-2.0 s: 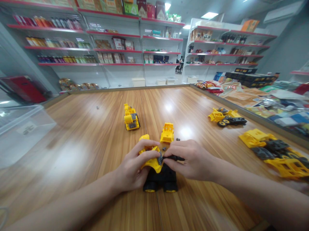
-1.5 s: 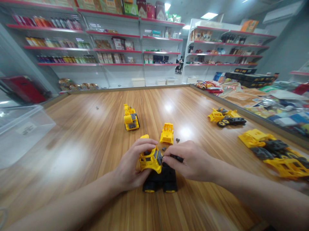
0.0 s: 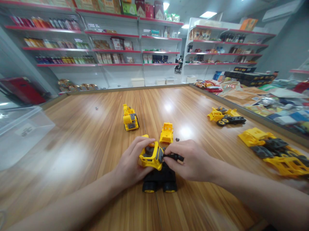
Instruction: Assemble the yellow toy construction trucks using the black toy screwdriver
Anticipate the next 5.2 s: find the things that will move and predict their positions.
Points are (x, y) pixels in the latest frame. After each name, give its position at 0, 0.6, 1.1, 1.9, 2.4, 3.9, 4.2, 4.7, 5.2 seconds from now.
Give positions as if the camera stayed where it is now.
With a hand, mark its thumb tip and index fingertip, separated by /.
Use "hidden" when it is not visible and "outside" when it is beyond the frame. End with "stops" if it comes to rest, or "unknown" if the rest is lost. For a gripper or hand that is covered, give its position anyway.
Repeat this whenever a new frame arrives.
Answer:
yellow toy truck cab: (151, 157) (150, 159) (150, 159) (149, 161) (149, 159) (149, 144) (151, 147) (142, 140) (145, 143)
black toy screwdriver: (174, 157) (174, 159) (174, 159) (175, 159) (175, 157) (170, 156) (169, 156) (171, 150) (172, 144)
gray toy cab roof: (160, 155) (160, 158) (160, 159) (160, 161) (160, 159) (153, 157) (155, 158) (157, 149) (160, 147)
left hand: (155, 162)/(155, 142) (156, 165)/(156, 146) (155, 168)/(147, 163) (153, 167)/(146, 165) (154, 166)/(146, 163) (153, 149)/(148, 143) (154, 152)/(151, 145) (148, 145)/(141, 139) (151, 150)/(144, 142)
right hand: (168, 160)/(168, 160) (169, 161)/(169, 165) (169, 163)/(169, 166) (167, 163)/(172, 168) (166, 161)/(171, 167) (163, 158)/(162, 160) (163, 160)/(165, 162) (166, 151)/(166, 153) (166, 145)/(168, 151)

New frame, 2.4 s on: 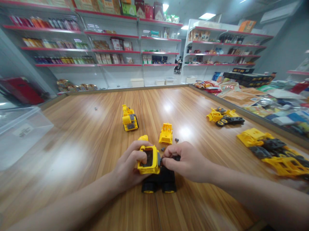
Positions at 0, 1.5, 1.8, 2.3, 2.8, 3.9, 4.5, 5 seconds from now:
yellow toy truck cab: (149, 160) (148, 145) (150, 147) (141, 140) (144, 144) (147, 146) (145, 143) (148, 142)
black toy screwdriver: (174, 158) (169, 156) (168, 157) (170, 151) (171, 145) (176, 144) (174, 147) (174, 146)
gray toy cab roof: (159, 160) (152, 158) (154, 158) (156, 150) (160, 148) (160, 140) (156, 153) (164, 144)
left hand: (153, 167)/(145, 164) (152, 150)/(147, 144) (153, 152)/(150, 146) (148, 145)/(140, 139) (150, 150)/(143, 142) (153, 155)/(147, 146) (154, 152)/(147, 142) (148, 147)/(152, 140)
right hand: (165, 162)/(170, 168) (162, 159)/(161, 160) (162, 161)/(164, 162) (165, 152)/(165, 154) (165, 146)/(167, 151) (163, 151)/(165, 149) (162, 155)/(157, 139) (162, 154)/(159, 136)

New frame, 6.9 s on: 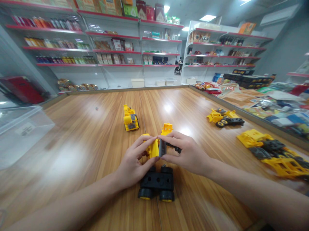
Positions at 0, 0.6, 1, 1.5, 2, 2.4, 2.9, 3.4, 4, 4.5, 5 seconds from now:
black toy screwdriver: (174, 148) (174, 150) (174, 149) (181, 136) (176, 145) (175, 147) (173, 151) (174, 150) (177, 148) (173, 152) (174, 151)
gray toy cab roof: (162, 148) (161, 150) (161, 150) (157, 151) (158, 153) (157, 150) (155, 156) stops
small gray toy screw: hidden hidden hidden (172, 145) (169, 147) (166, 148) (162, 150) (162, 151) (160, 149) (161, 152) (162, 152)
left hand: (156, 157)/(160, 139) (155, 159)/(160, 140) (156, 161)/(159, 139) (154, 156)/(156, 143) (154, 156)/(157, 145) (154, 153)/(154, 137) (154, 157)/(158, 136) (156, 158)/(160, 137) (156, 157)/(157, 136) (155, 158)/(156, 138) (155, 156)/(160, 146)
right hand: (164, 157)/(158, 138) (164, 159)/(158, 140) (164, 159)/(158, 141) (176, 137)/(171, 138) (175, 148)/(172, 147) (174, 150)/(172, 151) (166, 153)/(163, 152) (163, 157)/(163, 152) (167, 150)/(166, 151) (168, 156)/(164, 151) (168, 155)/(167, 154)

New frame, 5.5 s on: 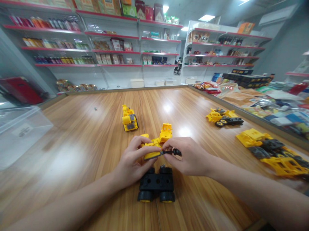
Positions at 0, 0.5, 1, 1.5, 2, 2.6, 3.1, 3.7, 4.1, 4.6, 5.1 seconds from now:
left hand: (154, 157)/(160, 150) (154, 158)/(161, 149) (154, 158)/(161, 150) (154, 158)/(161, 150) (155, 158)/(162, 151) (154, 159)/(161, 152) (155, 158)/(159, 145) (155, 159)/(160, 149) (154, 158)/(158, 145) (153, 158)/(153, 141) (152, 160)/(153, 143)

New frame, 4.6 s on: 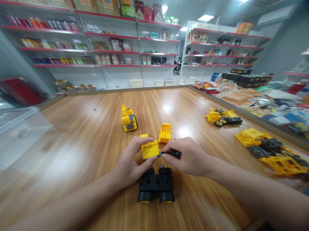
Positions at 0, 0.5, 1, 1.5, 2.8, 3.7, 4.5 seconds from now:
yellow toy truck cab: (150, 150) (151, 150) (151, 149) (151, 145) (158, 155) (162, 147) (169, 143)
black toy screwdriver: (173, 153) (172, 156) (172, 155) (180, 138) (172, 151) (176, 150) hidden
gray toy cab roof: (155, 157) (156, 159) (155, 159) (155, 149) (154, 150) (166, 142) (173, 135)
black wheeled toy chassis: (156, 184) (156, 184) (156, 184) (156, 184) (156, 184) (156, 184) (155, 169)
yellow toy mixer drum: (143, 137) (143, 137) (143, 137) (143, 137) (143, 137) (139, 131) (140, 133)
left hand: (153, 158)/(153, 141) (152, 161)/(153, 143) (151, 161)/(153, 147) (151, 148)/(149, 136) (151, 146)/(155, 140) (148, 159)/(151, 144) (154, 179)/(160, 154)
right hand: (166, 157)/(164, 157) (167, 158)/(164, 159) (166, 158)/(163, 160) (180, 139)/(176, 140) (172, 154)/(166, 153) (166, 152)/(164, 147) (173, 143)/(170, 144)

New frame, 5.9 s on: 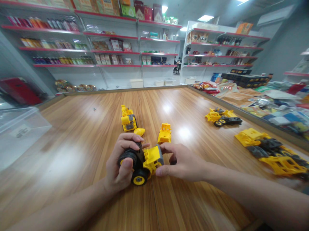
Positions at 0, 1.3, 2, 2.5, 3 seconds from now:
left hand: (129, 159)/(139, 151) (124, 157)/(138, 152) (126, 167)/(133, 143) (136, 173)/(132, 139) (141, 188)/(134, 145)
right hand: (156, 175)/(155, 159) (155, 185)/(156, 168) (152, 187)/(157, 168) (156, 176)/(160, 162) (158, 179)/(158, 168)

